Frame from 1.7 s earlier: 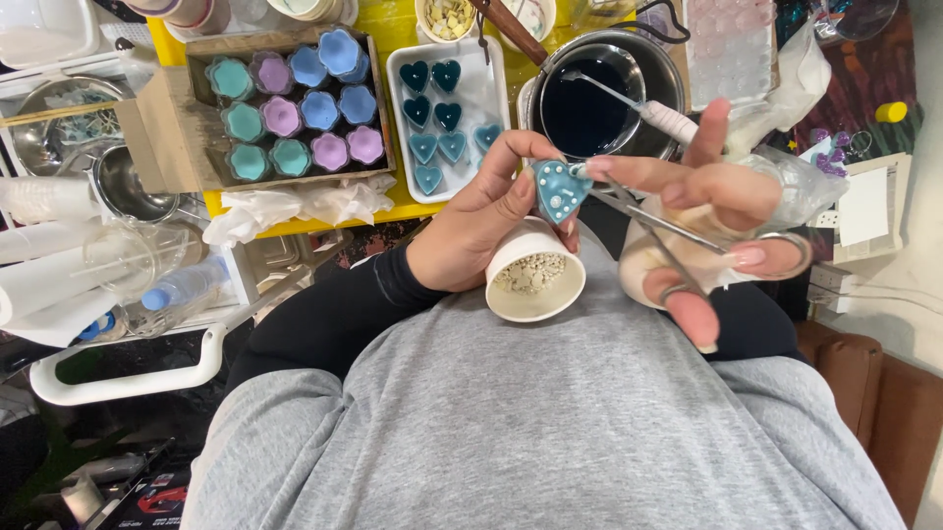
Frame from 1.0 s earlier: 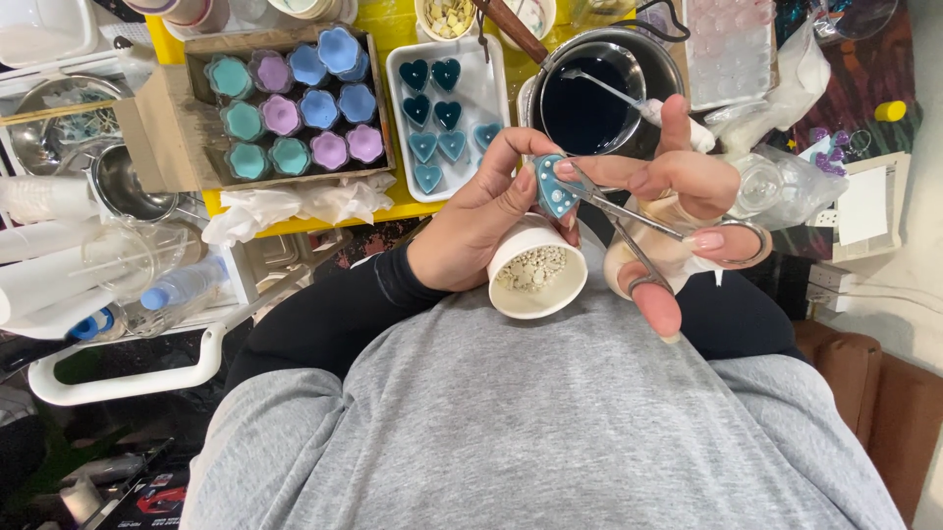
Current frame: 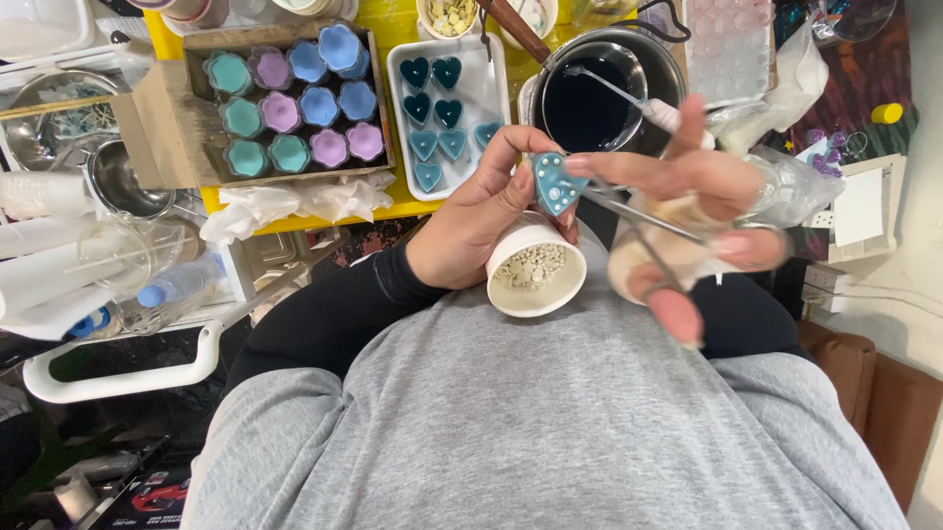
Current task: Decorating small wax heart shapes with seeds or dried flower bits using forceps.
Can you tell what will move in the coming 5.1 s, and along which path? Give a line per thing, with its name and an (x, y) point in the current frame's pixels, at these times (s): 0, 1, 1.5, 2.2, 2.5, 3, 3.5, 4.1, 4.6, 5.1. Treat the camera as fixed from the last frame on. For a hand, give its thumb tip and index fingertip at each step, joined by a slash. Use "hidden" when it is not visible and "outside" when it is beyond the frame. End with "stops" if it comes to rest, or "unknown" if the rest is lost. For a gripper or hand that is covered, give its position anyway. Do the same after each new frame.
blue wax heart with white decorations: (557, 184) (469, 163) (321, 165) (255, 147) (260, 148) (267, 154) (279, 154) (287, 151) (294, 150) (343, 160)
paper cup of small white seeds: (535, 271) (473, 252) (351, 245) (283, 227) (289, 227) (294, 232) (301, 232) (306, 228) (313, 226) (347, 241)
metal forceps: (648, 228) (659, 178) (460, 227) (386, 174) (393, 151) stops
left hand: (524, 169)/(549, 165) (435, 158)/(464, 136) (295, 166)/(308, 145) (230, 143)/(244, 114) (234, 146)/(246, 118) (244, 151)/(259, 124) (246, 148)/(273, 125) (255, 147)/(282, 122) (263, 142)/(290, 120) (312, 154)/(339, 131)
right hand: (688, 343)/(719, 235) (701, 243)/(677, 204) (474, 257)/(452, 252) (404, 209)/(372, 197) (394, 186)/(381, 172) (399, 188)/(392, 182) (396, 188)/(383, 175) (399, 188)/(383, 175) (396, 191)/(378, 177) (431, 152)/(423, 136)

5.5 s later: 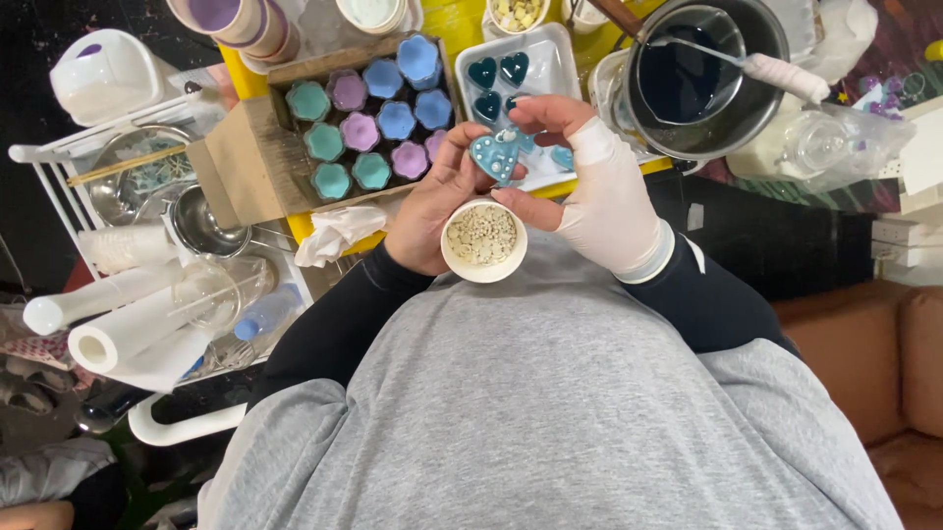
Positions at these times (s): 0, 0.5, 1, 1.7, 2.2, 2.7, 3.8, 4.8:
blue wax heart with white decorations: (497, 155) (544, 159) (586, 170) (563, 159) (543, 155) (501, 190) stops
paper cup of small white seeds: (483, 240) (508, 243) (449, 206) (458, 205) (448, 215) (460, 213) (432, 10) outside
left hand: (465, 156)/(486, 134) (488, 164)/(511, 136) (404, 133)/(435, 106) (413, 132)/(444, 109) (409, 139)/(448, 119) (419, 139)/(458, 122) (350, 209)/(380, 185) (377, 199)/(398, 185)
right hand: (499, 200)/(523, 105) (518, 193)/(540, 117) (559, 196)/(573, 155) (538, 179)/(557, 153) (534, 175)/(555, 139) (544, 175)/(555, 153) (449, 26)/outside (483, 38)/outside

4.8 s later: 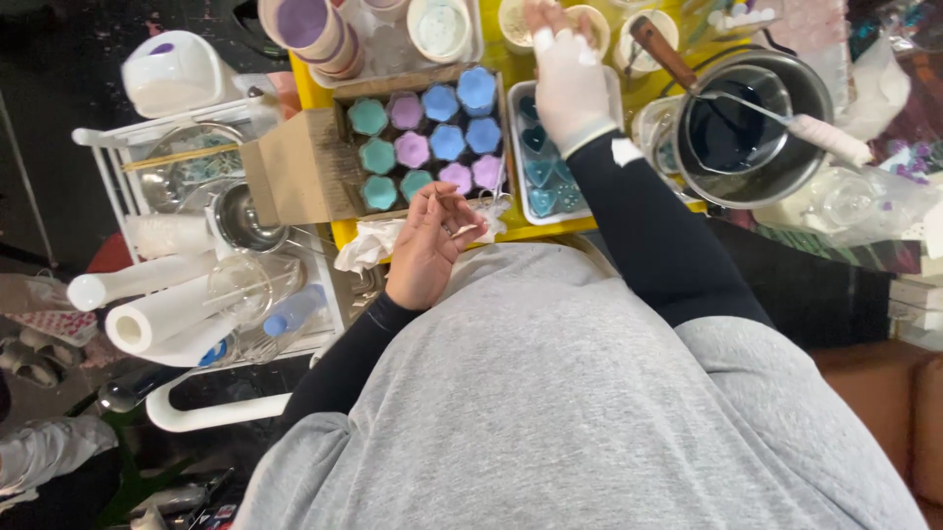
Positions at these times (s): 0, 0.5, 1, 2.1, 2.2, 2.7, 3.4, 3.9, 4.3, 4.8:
paper cup of small white seeds: (520, 19) (549, 41) stops
paper cup of yellow flakes: (591, 29) (591, 29) (541, 51) (597, 201) stops
left hand: (433, 199)/(453, 189) (542, 131)/(539, 120) (546, 89)/(525, 14) (598, 222)/(590, 152) (602, 223)/(592, 150) (601, 232)/(599, 151) (600, 235)/(606, 157) (600, 237)/(601, 151) (601, 242)/(606, 152) (605, 236)/(609, 155)
right hand: (546, 61)/(533, 10) (611, 222)/(588, 203) (707, 256)/(700, 243) (601, 242)/(609, 202) (594, 234)/(600, 188) (588, 249)/(604, 185) (590, 216)/(595, 200) (604, 204)/(614, 190) (599, 208)/(615, 193) (598, 210)/(606, 179)

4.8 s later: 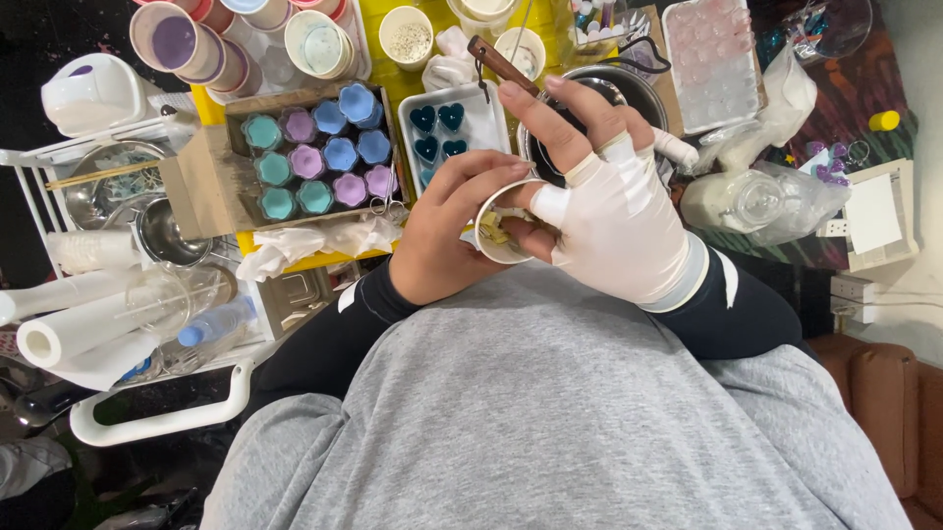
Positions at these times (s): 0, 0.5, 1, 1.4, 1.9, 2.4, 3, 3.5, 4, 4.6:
paper cup of yellow flakes: (511, 222) (512, 222) (513, 215) (505, 204) (519, 193) (542, 203) (554, 206) (591, 148) (577, 157) (567, 204)
left hand: (532, 250)/(523, 168) (536, 247)/(527, 170) (536, 245)/(527, 162) (534, 243)/(499, 148) (527, 253)/(519, 150) (501, 212)/(547, 148) (508, 168)/(562, 157) (523, 123)/(591, 141) (518, 129)/(589, 121) (523, 166)/(582, 131)
right hand: (520, 225)/(523, 194) (522, 216)/(529, 197) (518, 212)/(527, 184) (515, 195)/(524, 179) (529, 189)/(532, 174) (555, 188)/(556, 179) (564, 198)/(567, 185) (546, 226)/(555, 181) (556, 239)/(548, 206) (562, 223)/(571, 191)

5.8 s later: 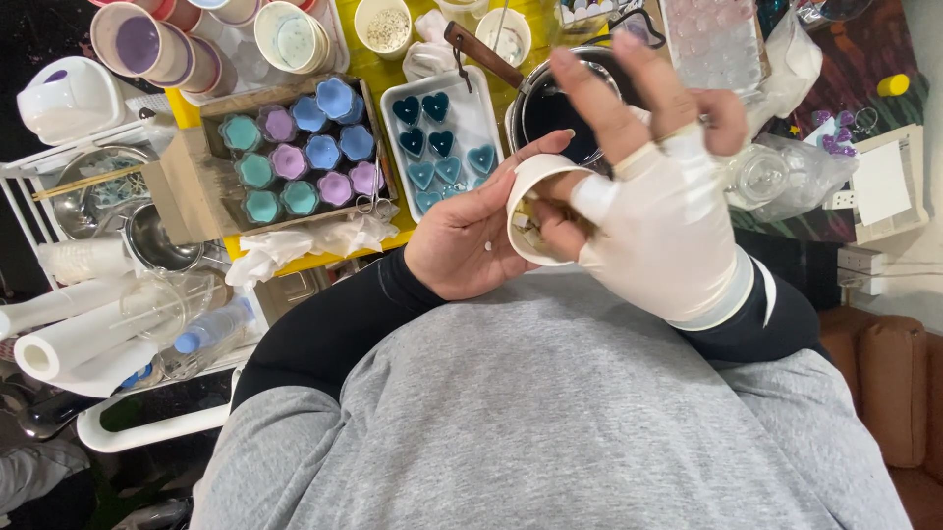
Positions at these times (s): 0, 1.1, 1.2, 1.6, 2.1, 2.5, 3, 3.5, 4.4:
paper cup of yellow flakes: (550, 211) (550, 209) (550, 210) (551, 213) (551, 216) (547, 217) (546, 217) (536, 211) (544, 191)
left hand: (507, 170)/(565, 135) (506, 168)/(565, 133) (505, 169)/(565, 134) (514, 170)/(575, 141) (512, 170)/(572, 147) (513, 172)/(567, 149) (510, 172)/(562, 150) (506, 164)/(562, 150) (499, 152)/(560, 130)
right hand: (548, 207)/(563, 186) (560, 218)/(569, 181) (560, 216)/(574, 178) (547, 212)/(552, 181) (541, 200)/(557, 197) (546, 224)/(549, 204) (547, 193)/(546, 184) (532, 182)/(541, 172) (566, 205)/(568, 192)

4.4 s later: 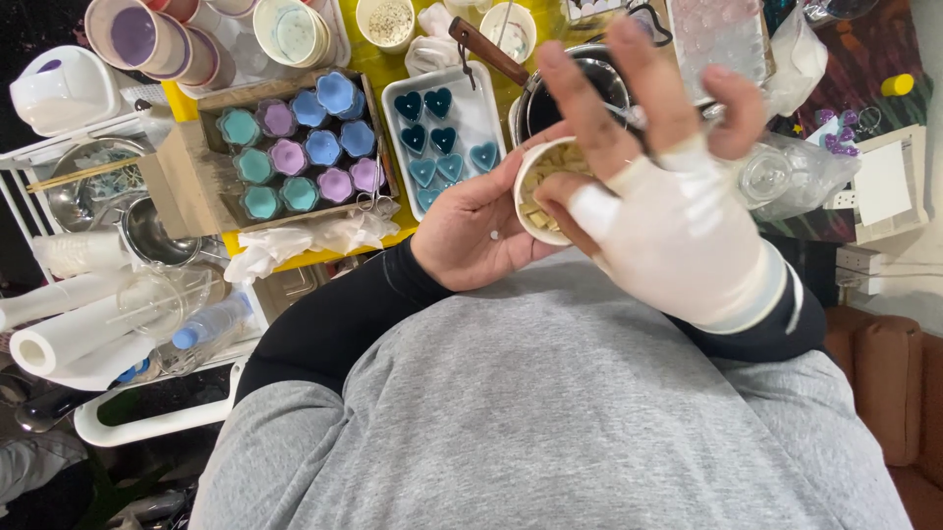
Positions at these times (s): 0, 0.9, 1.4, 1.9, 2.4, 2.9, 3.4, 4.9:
left hand: (510, 149)/(571, 128) (498, 140)/(564, 113) (494, 154)/(559, 127) (503, 159)/(569, 134) (502, 159)/(568, 137) (500, 157)/(565, 134) (505, 158)/(571, 142) (508, 160)/(570, 148)
right hand: (579, 204)/(581, 191) (585, 244)/(590, 196) (549, 285)/(554, 186) (563, 198)/(568, 185) (557, 205)/(565, 185) (548, 196)/(562, 178) (554, 224)/(544, 144) (562, 285)/(546, 204)

